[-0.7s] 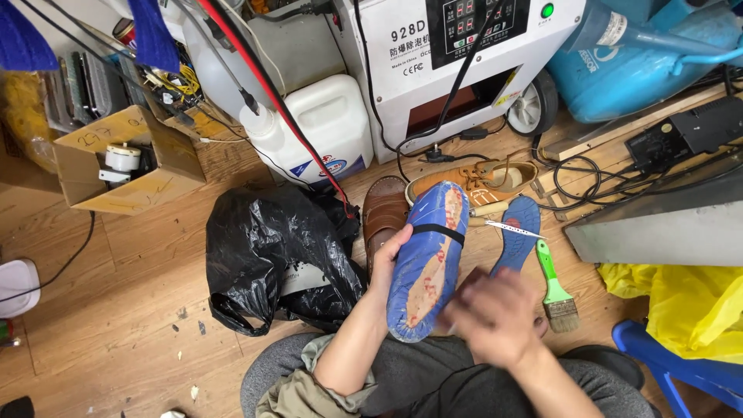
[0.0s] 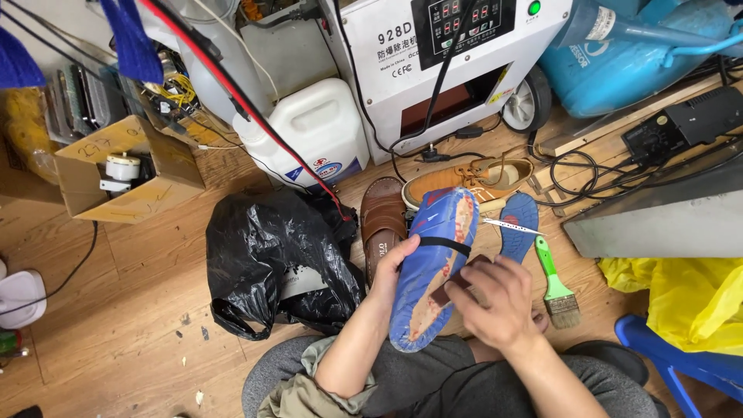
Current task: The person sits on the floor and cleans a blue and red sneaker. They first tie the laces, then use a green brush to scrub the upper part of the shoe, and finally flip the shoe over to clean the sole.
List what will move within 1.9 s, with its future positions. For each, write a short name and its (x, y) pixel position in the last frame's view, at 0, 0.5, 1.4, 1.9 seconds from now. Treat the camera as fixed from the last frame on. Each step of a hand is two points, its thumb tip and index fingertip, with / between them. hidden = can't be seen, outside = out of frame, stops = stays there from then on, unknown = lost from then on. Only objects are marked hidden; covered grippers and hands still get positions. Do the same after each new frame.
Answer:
blue and red sneaker: (433, 267) (444, 272) (450, 293) (447, 291)
small brown sandpaper piece: (455, 283) (494, 246) (490, 270) (523, 263)
left hand: (412, 236)/(423, 243) (433, 260)/(431, 225) (431, 306)/(447, 260) (428, 312)/(445, 267)
right hand: (463, 282)/(450, 287) (495, 248)/(484, 251) (502, 262)/(499, 254) (523, 254)/(520, 246)

